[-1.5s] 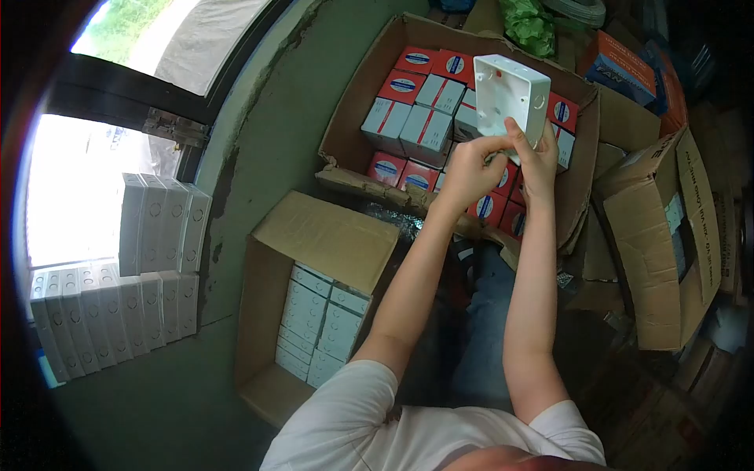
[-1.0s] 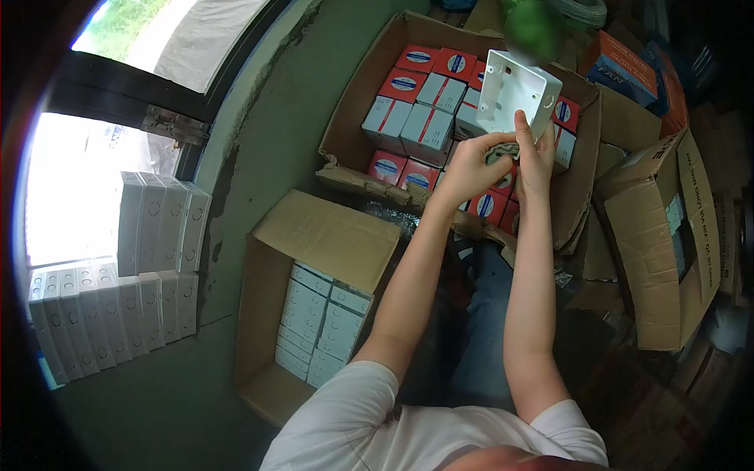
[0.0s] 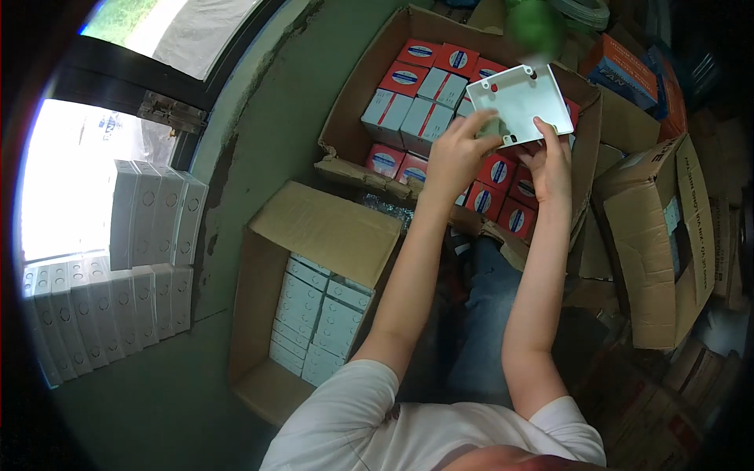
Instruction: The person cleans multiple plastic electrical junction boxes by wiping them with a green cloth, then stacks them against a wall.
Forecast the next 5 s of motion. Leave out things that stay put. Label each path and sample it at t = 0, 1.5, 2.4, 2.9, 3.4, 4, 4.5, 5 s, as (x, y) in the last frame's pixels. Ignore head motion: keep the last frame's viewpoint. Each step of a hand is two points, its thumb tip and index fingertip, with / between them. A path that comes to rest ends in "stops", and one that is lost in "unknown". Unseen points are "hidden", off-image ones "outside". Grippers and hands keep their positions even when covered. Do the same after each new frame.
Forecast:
white plastic junction box: (520, 105) (484, 109) (492, 103) (487, 120) (471, 122) (497, 125) (496, 113) (513, 92)
green cloth: (489, 125) (489, 142) (501, 133) (490, 148) (491, 150) (516, 165) (516, 127) (502, 127)
left hand: (482, 148)/(500, 139) (504, 143)/(502, 127) (491, 148)/(505, 130) (488, 156)/(489, 139) (496, 156)/(505, 149) (506, 177)/(522, 165) (516, 143)/(513, 122) (504, 154)/(518, 136)
right hand: (538, 119)/(536, 107) (495, 121)/(499, 109) (541, 115)/(519, 104) (514, 126)/(511, 114) (507, 117)/(494, 114) (540, 117)/(521, 118) (542, 114)/(526, 113) (557, 116)/(535, 105)

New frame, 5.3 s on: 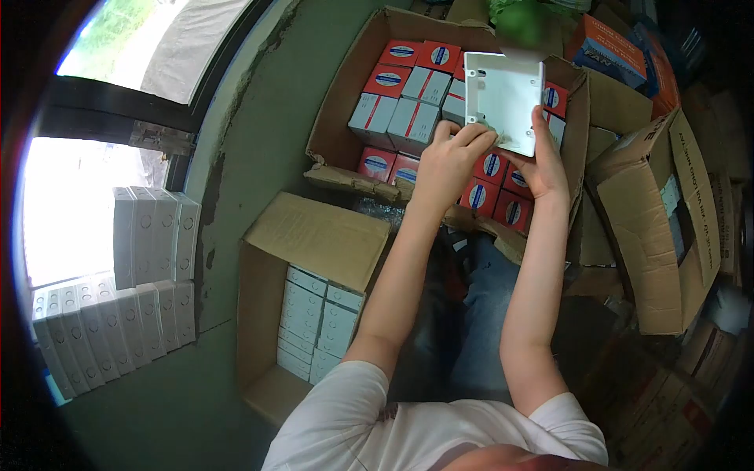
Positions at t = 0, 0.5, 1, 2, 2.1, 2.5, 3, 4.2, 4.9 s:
white plastic junction box: (503, 101) (478, 101) (466, 94) (454, 100) (461, 99) (497, 123) (481, 127) (456, 110) (459, 113)
green cloth: (488, 132) (496, 151) (471, 131) hidden hidden hidden (493, 177) (468, 144) (473, 151)
left hand: (473, 153)/(492, 137) (494, 166)/(510, 142) (485, 149)/(495, 136) (462, 152)/(474, 142) (466, 153)/(478, 144) (496, 182)/(503, 173) (489, 188)/(490, 168) (470, 157)/(469, 141) (462, 164)/(468, 139)
right hand: (537, 106)/(517, 104) (502, 113)/(496, 100) (504, 100)/(522, 82) (677, 318)/(666, 289) (617, 129)/(586, 85) (523, 101)/(518, 120) (514, 110)/(499, 120) (495, 104)/(486, 103) (501, 104)/(484, 108)

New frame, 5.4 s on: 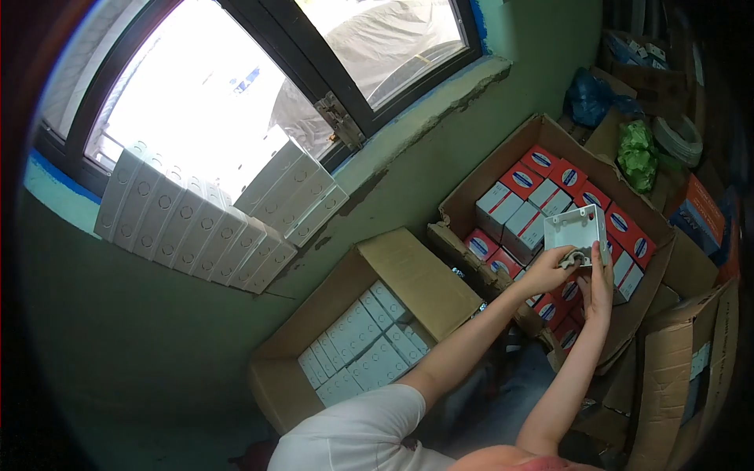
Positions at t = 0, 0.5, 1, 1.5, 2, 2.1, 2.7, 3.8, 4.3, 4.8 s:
white plastic junction box: (575, 234) (566, 238) (580, 254) (584, 237) (605, 239) (608, 235) (599, 229) (560, 247) (565, 246) (578, 258)
green cloth: (573, 259) (573, 261) (580, 291) (581, 279) (587, 273) (588, 271) (589, 271) (560, 241) (573, 251) (577, 278)
left hand: (577, 266)/(579, 261) (582, 271)/(585, 266) (568, 295)/(591, 282) (583, 295)/(591, 274) (582, 291)/(592, 281) (594, 280)/(600, 262) (597, 277)/(597, 263) (552, 249)/(558, 225) (567, 266)/(582, 248) (566, 282)/(583, 280)
right hand: (599, 244)/(597, 241) (594, 251)/(587, 245) (603, 255)/(599, 249) (609, 250)/(600, 243) (638, 259)/(618, 241) (639, 261)/(622, 240) (630, 256)/(614, 240) (598, 244)/(573, 241) (601, 247)/(576, 246) (610, 256)/(591, 256)

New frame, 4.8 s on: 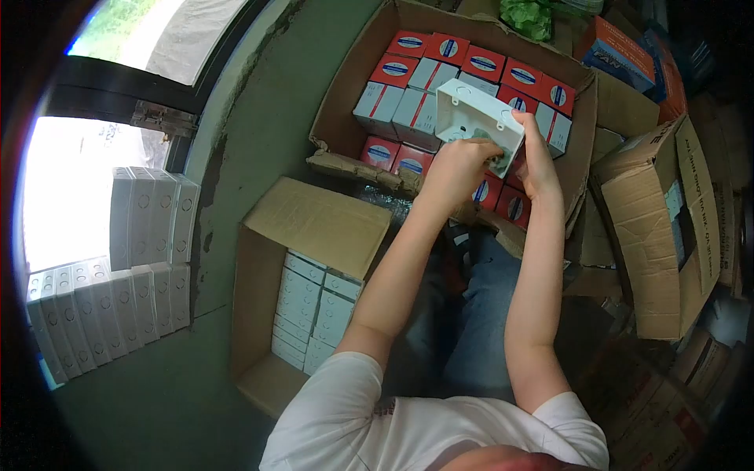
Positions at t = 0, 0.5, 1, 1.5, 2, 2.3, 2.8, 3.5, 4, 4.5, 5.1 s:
white plastic junction box: (479, 125) (472, 138) (442, 124) (92, 210) (102, 206) (98, 225) (95, 227) (112, 181) (118, 182) (113, 185) (115, 174)
green cloth: (488, 148) (495, 171) (403, 196) (331, 371) (335, 368) stops
left hand: (476, 157)/(496, 148) (482, 174)/(497, 167) (394, 211)/(391, 192) (324, 372)/(319, 361) stops
right hand: (519, 110)/(496, 118) (508, 126)/(489, 131) (461, 111)/(459, 112) (86, 260)/(91, 225) (104, 268)/(103, 227) (99, 280)/(89, 239) (102, 273)/(80, 251) (88, 202)/(112, 156) (89, 198)/(110, 154) (92, 191)/(105, 165) (89, 178)/(108, 150)

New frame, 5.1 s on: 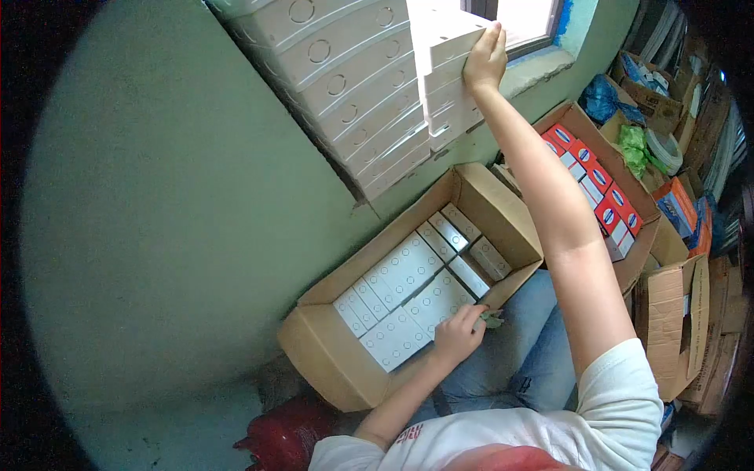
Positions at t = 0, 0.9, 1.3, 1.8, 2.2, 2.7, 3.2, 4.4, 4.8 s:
white plastic junction box: (454, 38) hidden hidden hidden hidden (503, 54) stops
green cloth: (491, 317) (483, 308) (435, 284) (413, 280) (408, 285) (467, 255) (625, 199) (640, 203) (637, 203)
white plastic junction box: (469, 277) (469, 277) (469, 277) (469, 277) (469, 277) (520, 226) (620, 192) (628, 200) (616, 197)
left hand: (480, 320)/(483, 308) (468, 309)/(472, 297) (425, 279)/(429, 279) (409, 278)/(405, 270) (403, 291)/(407, 281) (470, 250)/(466, 240) (617, 210)/(628, 198) (636, 208)/(646, 199) (634, 206)/(641, 199)
right hand: (496, 24)/(485, 26) (507, 31)/(515, 32) (542, 347)/(455, 422) (435, 234)/(435, 250) (469, 277)/(474, 277) (552, 207)/(530, 213) (649, 201)/(631, 187) (655, 209)/(639, 199) (643, 201)/(628, 197)

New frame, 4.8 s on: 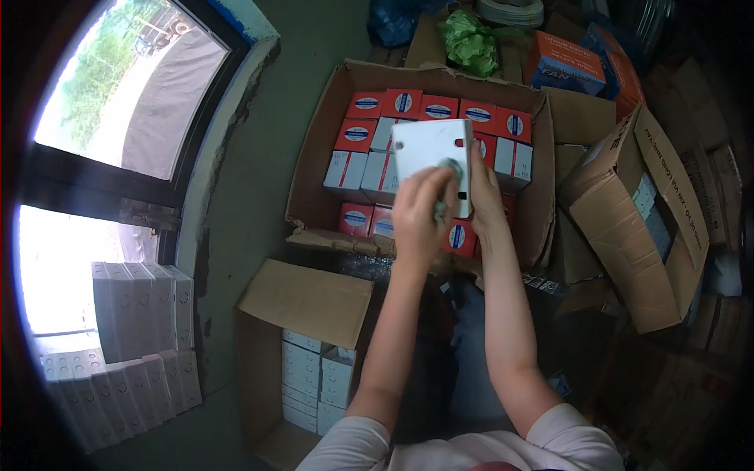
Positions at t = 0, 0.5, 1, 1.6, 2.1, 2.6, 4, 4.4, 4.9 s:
green cloth: (448, 179) (444, 179) (405, 178) (431, 159) (408, 167) (452, 177) (435, 167) (447, 170) (483, 183)
white plastic junction box: (432, 166) (437, 181) (444, 180) (435, 179) (437, 173) (435, 164) (458, 164) (463, 160) (456, 157)
left hand: (447, 187)/(449, 170) (444, 183)/(445, 163) (407, 164)/(400, 152) (432, 162)/(429, 149) (418, 168)/(413, 155) (455, 177)/(453, 164) (444, 181)/(448, 166) (450, 184)/(456, 172) (478, 207)/(488, 194)
right hand: (473, 146)/(448, 154) (467, 154)/(447, 167) (476, 156)/(454, 166) (469, 153)/(443, 163) (472, 149)/(447, 157) (476, 146)/(453, 153) (493, 160)/(473, 152) (494, 158)/(478, 154) (502, 149)/(468, 148)

